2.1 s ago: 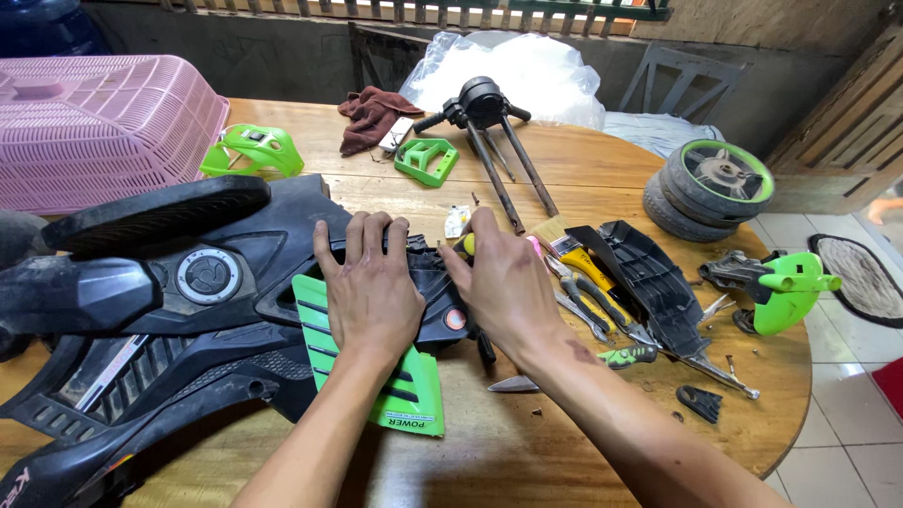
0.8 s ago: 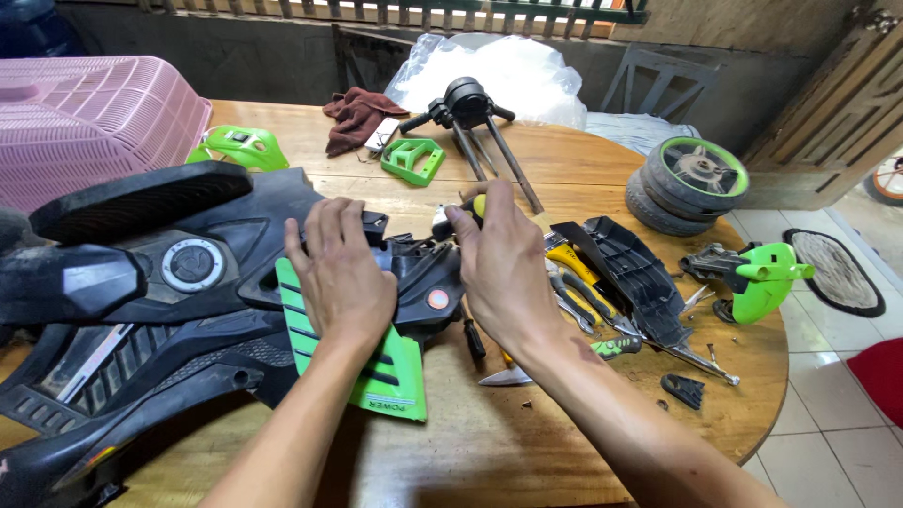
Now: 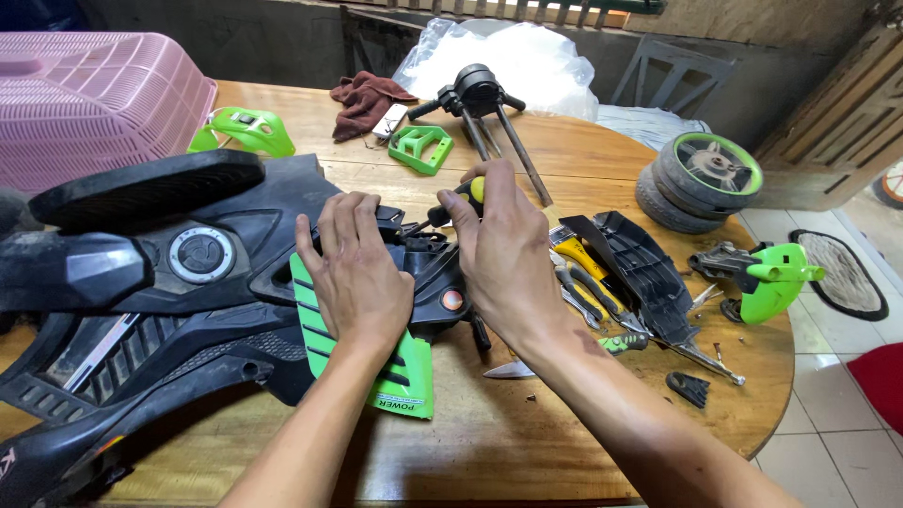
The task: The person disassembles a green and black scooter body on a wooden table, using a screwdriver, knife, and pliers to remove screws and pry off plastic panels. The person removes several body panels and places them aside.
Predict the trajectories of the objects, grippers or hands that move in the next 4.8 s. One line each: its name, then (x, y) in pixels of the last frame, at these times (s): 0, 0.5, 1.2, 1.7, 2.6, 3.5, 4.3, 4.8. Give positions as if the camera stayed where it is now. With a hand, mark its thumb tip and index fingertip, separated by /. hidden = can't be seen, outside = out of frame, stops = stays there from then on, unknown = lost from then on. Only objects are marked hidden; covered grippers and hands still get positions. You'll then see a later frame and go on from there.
yellow and black screwdriver: (457, 202) (444, 206) (407, 205) (395, 213) (397, 214) hidden hidden (400, 230)
left hand: (391, 270)/(372, 199) (389, 269)/(373, 203) (390, 271)/(373, 201) (399, 269)/(372, 205) (393, 232)/(375, 198) (395, 247)/(379, 204) (396, 225)/(388, 216) (405, 242)/(394, 208)
right hand: (445, 196)/(473, 183) (432, 196)/(465, 191) (386, 216)/(410, 186) (383, 227)/(391, 193) (384, 223)/(407, 202) (397, 224)/(416, 210) (399, 222)/(433, 221) (410, 218)/(445, 230)

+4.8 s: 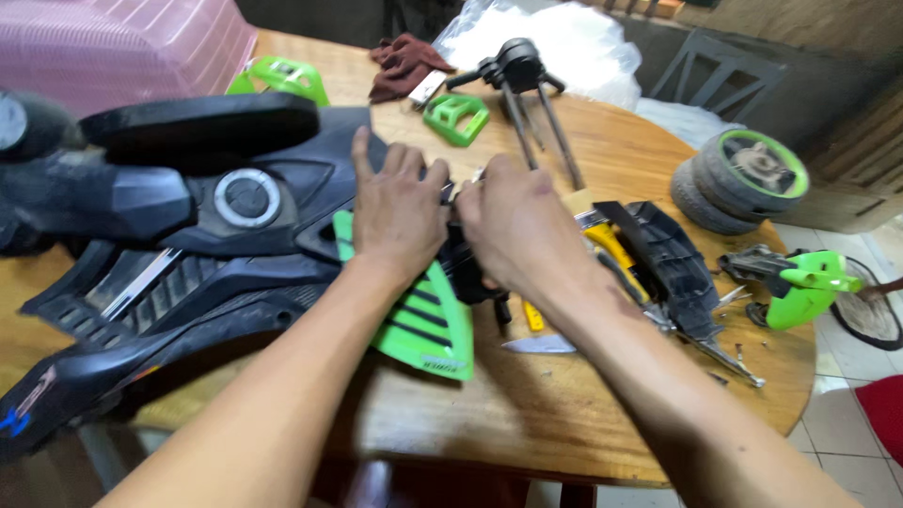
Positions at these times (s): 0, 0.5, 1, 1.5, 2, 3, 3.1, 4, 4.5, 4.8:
black and green scooter body: (251, 234) (257, 230) (262, 232) stops
yellow and black screwdriver: (454, 193) (465, 207) (474, 209) (483, 212) hidden hidden hidden (476, 222) (473, 220) hidden
left hand: (447, 209)/(441, 174) (455, 210)/(450, 177) (463, 202)/(460, 180) (459, 196)/(463, 179) (471, 205)/(480, 210) (472, 205)/(483, 210) (470, 207)/(474, 204) (436, 201)/(439, 197) (451, 189)/(442, 195) (446, 193)/(443, 195)
right hand: (468, 182)/(498, 199) (469, 188)/(515, 213) (473, 207)/(503, 216) (478, 223)/(499, 213) (479, 205)/(511, 230) (490, 205)/(522, 241) (486, 206)/(511, 236) (472, 225)/(485, 212) (482, 232)/(485, 226) (474, 241)/(485, 242)

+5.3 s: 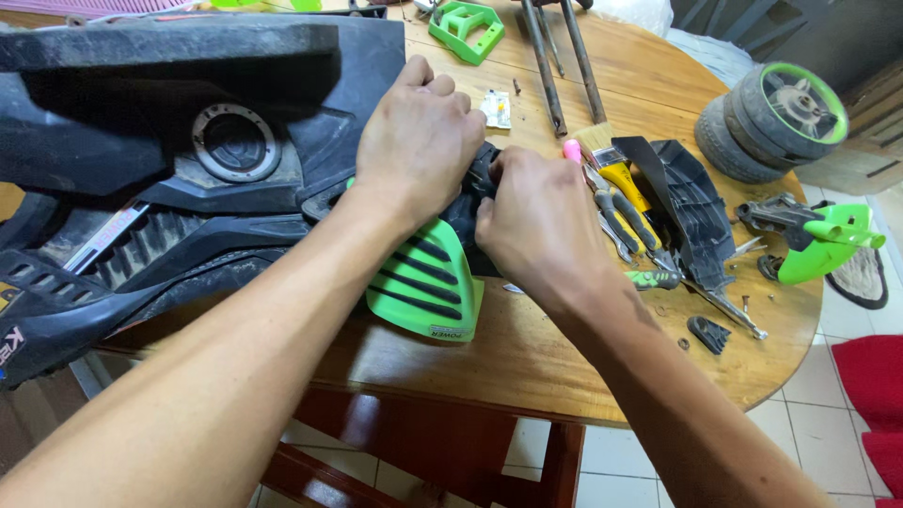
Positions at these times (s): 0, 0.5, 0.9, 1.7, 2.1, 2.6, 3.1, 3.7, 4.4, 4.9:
black and green scooter body: (246, 175) (246, 180) (255, 184) (244, 174) (248, 176) (247, 175) (250, 167) (234, 150) (228, 140) (228, 139)
yellow and black screwdriver: hidden hidden (493, 220) (493, 241) (542, 250) (546, 257) (515, 277) hidden hidden hidden
left hand: (460, 139)/(456, 138) (444, 184)/(470, 145) (422, 189)/(454, 143) (415, 178)/(444, 135) (420, 174)/(439, 130) (422, 173)/(442, 133) (423, 175)/(443, 128) (411, 203)/(445, 139) (419, 213)/(453, 160) (418, 215)/(451, 163)
right hand: (485, 195)/(496, 178) (490, 203)/(484, 230) (495, 213)/(488, 248) (501, 241)/(493, 262) (555, 249)/(530, 255) (543, 267)/(551, 253) (543, 252)/(561, 225) (494, 194)/(502, 170) (479, 203)/(482, 177) (486, 217)/(485, 182)

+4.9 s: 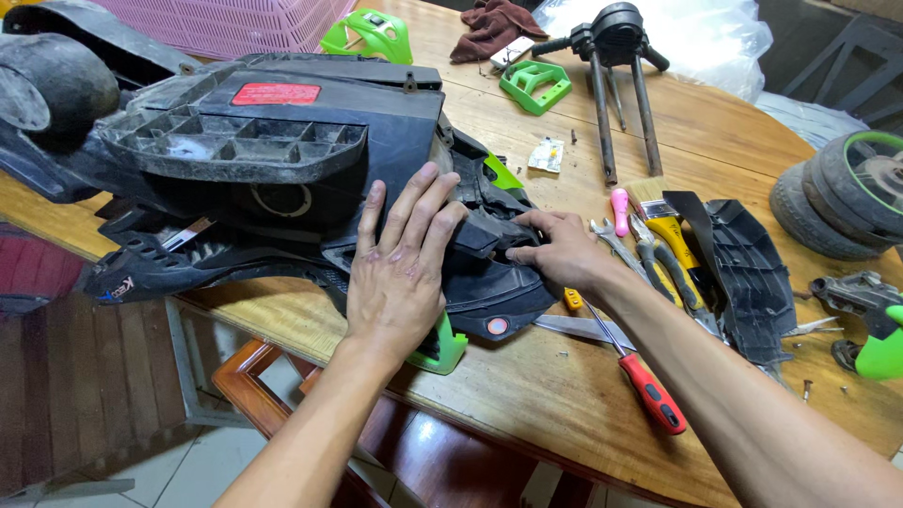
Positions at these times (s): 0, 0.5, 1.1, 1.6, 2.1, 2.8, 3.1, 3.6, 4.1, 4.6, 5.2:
black and green scooter body: (286, 176) (283, 172) (277, 184) (275, 191) (275, 186) (353, 155) (368, 149) (375, 156) (371, 156) (359, 158) (374, 156)
left hand: (429, 253)/(460, 210) (424, 266)/(460, 211) (431, 272)/(457, 224) (433, 282)/(460, 227) (434, 304)/(316, 294) (366, 280)/(324, 221) (376, 255)/(302, 208) (430, 274)/(378, 252) (439, 229)/(393, 240) (403, 252)/(375, 268) (388, 262)/(385, 242)
right hand: (511, 259)/(516, 225) (515, 255)/(520, 225) (502, 255)/(472, 198) (503, 260)/(466, 204) (494, 275)/(469, 206) (488, 274)/(506, 215) (480, 283)/(509, 231) (465, 295)/(499, 245) (457, 303)/(493, 248) (472, 284)/(485, 242) (506, 273)/(515, 230)

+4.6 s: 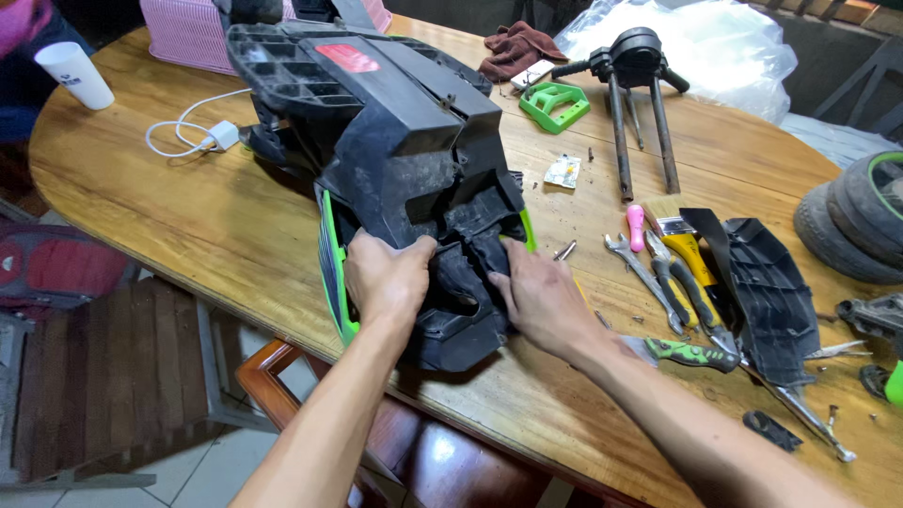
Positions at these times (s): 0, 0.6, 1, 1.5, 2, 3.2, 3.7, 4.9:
black and green scooter body: (395, 155) (409, 154) (427, 152) (441, 150) (439, 151) (455, 155) stops
left hand: (429, 241)/(402, 256) (415, 250)/(413, 232) (433, 247)/(424, 224) (442, 238)/(417, 199) (424, 216)/(385, 201) (436, 224)/(409, 210) stops
right hand: (491, 277)/(505, 239) (524, 269)/(534, 229) (519, 268)/(536, 230) (513, 265)/(527, 223) (517, 254)/(538, 230) (495, 195)/(572, 95) (504, 193)/(561, 94) (480, 195)/(562, 97)

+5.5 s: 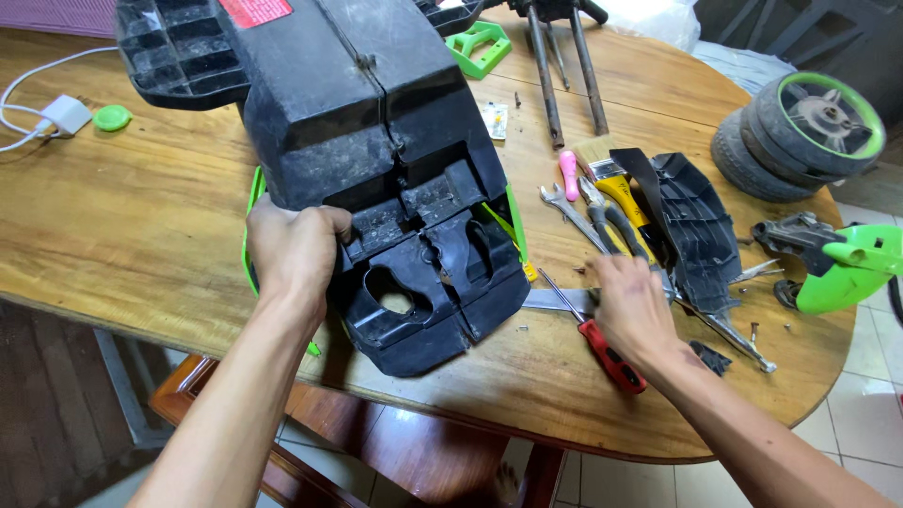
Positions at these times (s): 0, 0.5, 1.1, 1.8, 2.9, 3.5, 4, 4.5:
knife with green patterned handle: (578, 299) (604, 292) (591, 185) (471, 220) (457, 284) (452, 224) (406, 180) (413, 204)
right hand: (611, 295)/(590, 263) (630, 290)/(619, 272) (605, 230)/(606, 218) (487, 273)/(492, 256) (476, 327)/(479, 304) (472, 289)/(474, 263) (415, 216)/(430, 204) (433, 261)/(442, 238)

